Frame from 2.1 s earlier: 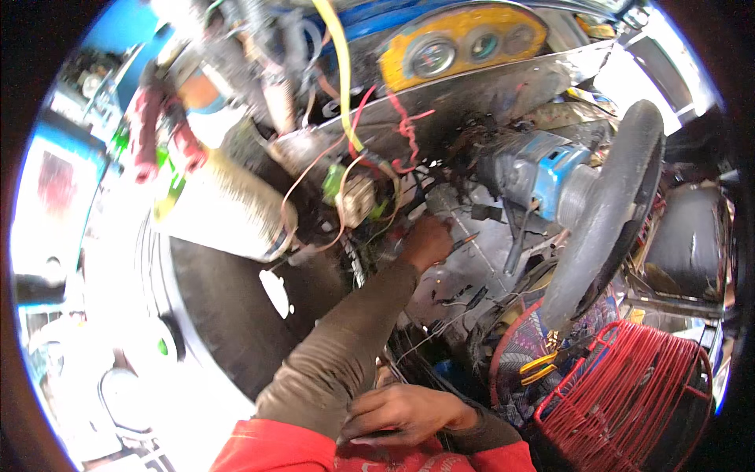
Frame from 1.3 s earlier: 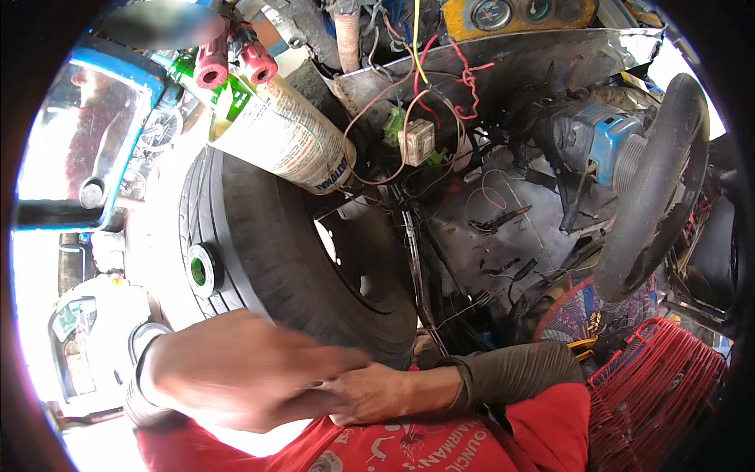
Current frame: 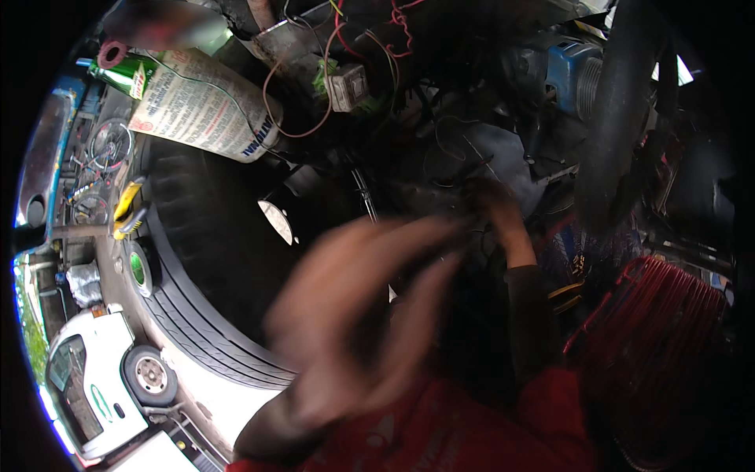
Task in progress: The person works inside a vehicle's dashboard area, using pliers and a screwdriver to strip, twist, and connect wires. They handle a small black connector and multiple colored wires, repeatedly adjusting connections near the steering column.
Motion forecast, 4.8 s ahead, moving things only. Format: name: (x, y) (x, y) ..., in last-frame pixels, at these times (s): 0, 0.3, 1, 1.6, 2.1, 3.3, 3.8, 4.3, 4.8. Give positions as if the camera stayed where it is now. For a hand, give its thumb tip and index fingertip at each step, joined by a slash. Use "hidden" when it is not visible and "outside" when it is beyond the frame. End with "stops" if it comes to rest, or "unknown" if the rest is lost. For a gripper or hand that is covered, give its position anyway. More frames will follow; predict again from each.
black connector piece with orange tip and thin wires: (458, 178) (458, 178) (471, 155) (466, 146) (468, 129) (503, 175) (492, 175) hidden hidden
left hand: (414, 272)/(410, 222) (448, 146)/(443, 142) (454, 141)/(450, 140) (474, 145)/(470, 136) (456, 117)/(460, 109) (497, 192)/(499, 186) (477, 203)/(472, 201) (457, 204)/(453, 198) (473, 220)/(470, 210)
right hand: (475, 182)/(467, 180) (495, 188)/(492, 184) (449, 163)/(445, 147) (470, 157)/(465, 158) (474, 133)/(472, 125) (491, 200)/(492, 199) (522, 247)/(525, 244) (457, 160)/(461, 160) (480, 189)/(484, 186)

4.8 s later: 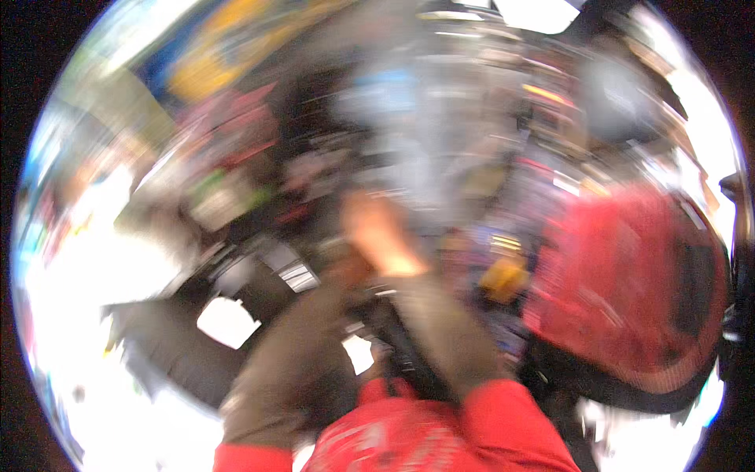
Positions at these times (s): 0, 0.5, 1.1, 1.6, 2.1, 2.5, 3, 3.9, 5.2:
small yellow-handled cutting pliers: (99, 356) (99, 356) (225, 300) (337, 255) (347, 246) (343, 252) (319, 278) (513, 282) (513, 282)
large yellow-handled wire stripper and crimper: (506, 267) (506, 267) (506, 267) (506, 267) (506, 267) (506, 267) (506, 267) (498, 262) (350, 218)
thin dark dashboard wire: hidden hidden hidden (327, 213) (333, 218) (341, 223) (340, 216) (326, 210) (325, 217)
left hand: (368, 251)/(364, 243) (356, 242)/(352, 229) (341, 233)/(334, 224) (329, 217)/(325, 213) (335, 219)/(328, 216) (345, 220)/(339, 215) (338, 216)/(332, 207) (328, 216)/(325, 205) (331, 219)/(333, 209)
right hand: (364, 221)/(366, 217) (110, 371)/(97, 365) (118, 366)/(113, 342) (329, 270)/(335, 272) (335, 255)/(341, 256) (335, 263)/(349, 257) (315, 292)/(324, 282) (476, 278)/(498, 279) (364, 251)/(367, 235)

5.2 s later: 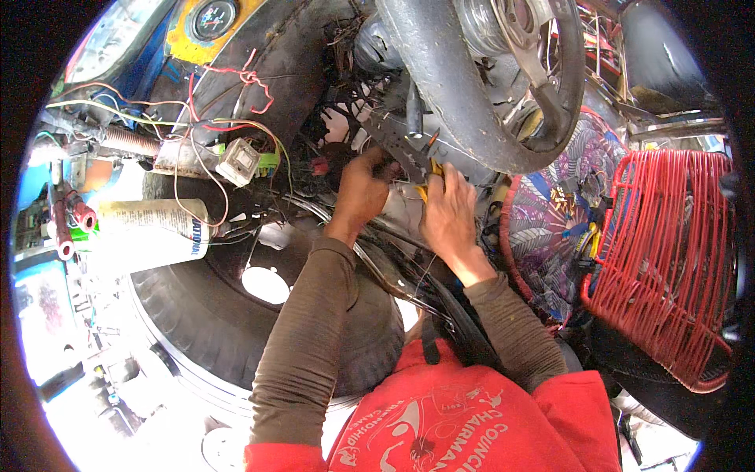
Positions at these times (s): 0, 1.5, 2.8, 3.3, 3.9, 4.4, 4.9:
large yellow-handled wire stripper and crimper: (415, 163) (439, 177) (543, 228) stops
thin dark dashboard wire: (387, 163) (399, 159) (412, 157) (416, 154) (420, 156) stops
left hand: (395, 164)/(395, 154) (394, 164)/(396, 157) (413, 163)/(411, 156) (419, 164)/(416, 158) stops
right hand: (432, 199)/(435, 180) (433, 195)/(435, 207) (478, 187)/(480, 177) (442, 158)/(438, 149) stops

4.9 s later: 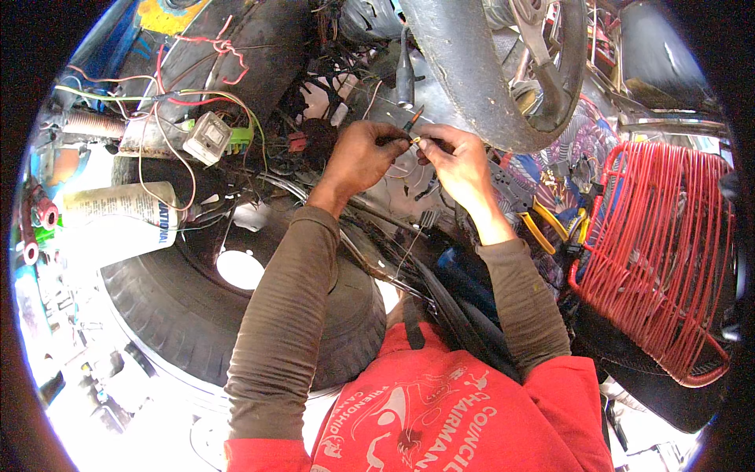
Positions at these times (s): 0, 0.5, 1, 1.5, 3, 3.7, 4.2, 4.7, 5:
large yellow-handled wire stripper and crimper: (533, 215) (526, 203) (468, 188) (445, 156) (439, 160) (434, 160) (428, 149) stops
thin dark dashboard wire: (406, 139) (380, 123) (375, 121) (376, 120) (380, 115) stops
small brass terminal: (416, 140) (390, 120) (384, 117) (385, 115) (389, 111) (395, 107) stops
left hand: (404, 147)/(401, 141) (385, 127)/(376, 120) (376, 123)/(378, 126) (374, 123)/(379, 125) (382, 120)/(378, 118) (386, 118)/(384, 114) (384, 125)/(386, 121) stops
right hand: (425, 144)/(422, 135) (528, 231)/(541, 214) (476, 213)/(492, 206) (452, 182)/(463, 165) (455, 192)/(461, 179) (449, 200)/(456, 181) (443, 184)/(449, 155) (426, 181)/(445, 178) (426, 176)/(445, 170)

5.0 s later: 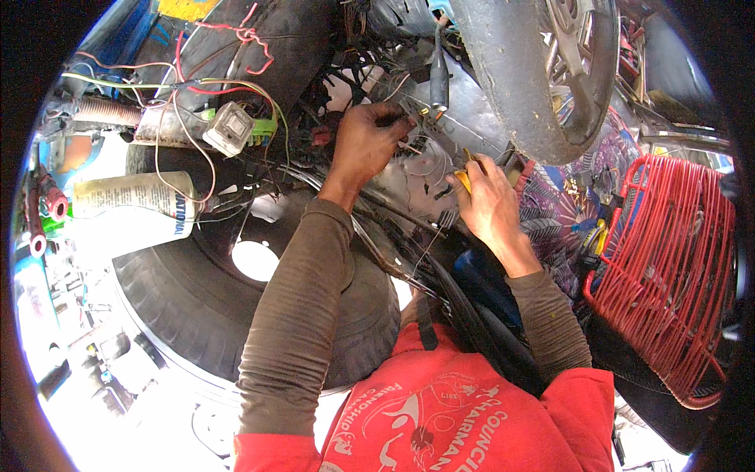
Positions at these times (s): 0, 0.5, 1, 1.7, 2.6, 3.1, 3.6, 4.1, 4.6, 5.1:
large yellow-handled wire stripper and crimper: (452, 151) (458, 148) (459, 154) (460, 151) (459, 152) (449, 153) (456, 143) (446, 138) (451, 145) (471, 141)
thin dark dashboard wire: (409, 114) (412, 115) (409, 108) (408, 108) (406, 105) (403, 104) (408, 104) (406, 110) (409, 109) (396, 88)
small brass terminal: (425, 111) (426, 112) (420, 104) (420, 105) (418, 102) (419, 101) (421, 102) (427, 105) (431, 103) (403, 78)
left hand: (412, 122)/(407, 120) (414, 119)/(407, 112) (408, 111)/(404, 109) (410, 113)/(406, 105) (409, 111)/(402, 106) (408, 107)/(403, 102) (409, 112)/(407, 106) (411, 113)/(407, 108) (414, 111)/(409, 110) (406, 105)/(397, 96)
right hand: (450, 178)/(469, 172) (468, 176)/(475, 156) (465, 183)/(479, 167) (470, 183)/(479, 163) (466, 182)/(478, 169) (451, 194)/(468, 182) (481, 192)/(478, 156) (463, 190)/(469, 155) (456, 175)/(473, 171) (449, 170)/(450, 176)

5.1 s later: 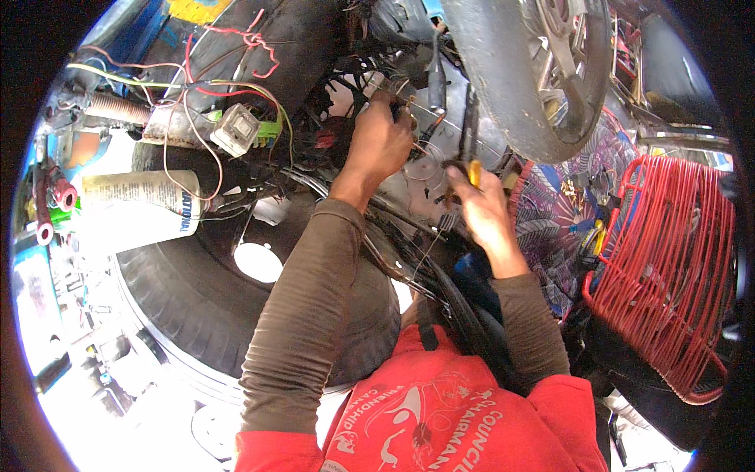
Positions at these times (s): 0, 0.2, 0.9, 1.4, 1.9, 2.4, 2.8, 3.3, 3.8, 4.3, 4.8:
large yellow-handled wire stripper and crimper: (470, 144) (443, 141) (398, 125) (397, 118) (399, 119) (414, 134) (518, 191) (609, 245) (604, 250) stops
thin dark dashboard wire: (396, 93) (393, 92) (375, 151) (358, 133) (358, 135) (378, 138) (395, 117) (396, 117) (402, 123) (410, 130) (423, 134)
small brass terminal: (403, 83) (401, 85) (388, 149) hidden hidden hidden (403, 115) (408, 118) (414, 121) (419, 125) (431, 130)
left hand: (406, 109)/(398, 100) (406, 122)/(395, 107) (373, 154)/(374, 141) (381, 135)/(390, 127) (381, 131)/(388, 124) (416, 142)/(396, 140) (407, 127)/(395, 121) (405, 122)/(399, 122) (406, 130)/(403, 127) (411, 140)/(407, 126) (423, 142)/(419, 132)
right hand: (448, 173)/(450, 179) (420, 159)/(416, 168) (395, 161)/(400, 144) (412, 161)/(423, 134) (409, 164)/(425, 141) (409, 173)/(423, 187) (496, 212)/(507, 204) (566, 230)/(576, 223) (563, 193)/(569, 192) (542, 196)/(546, 194) (461, 131)/(453, 124)

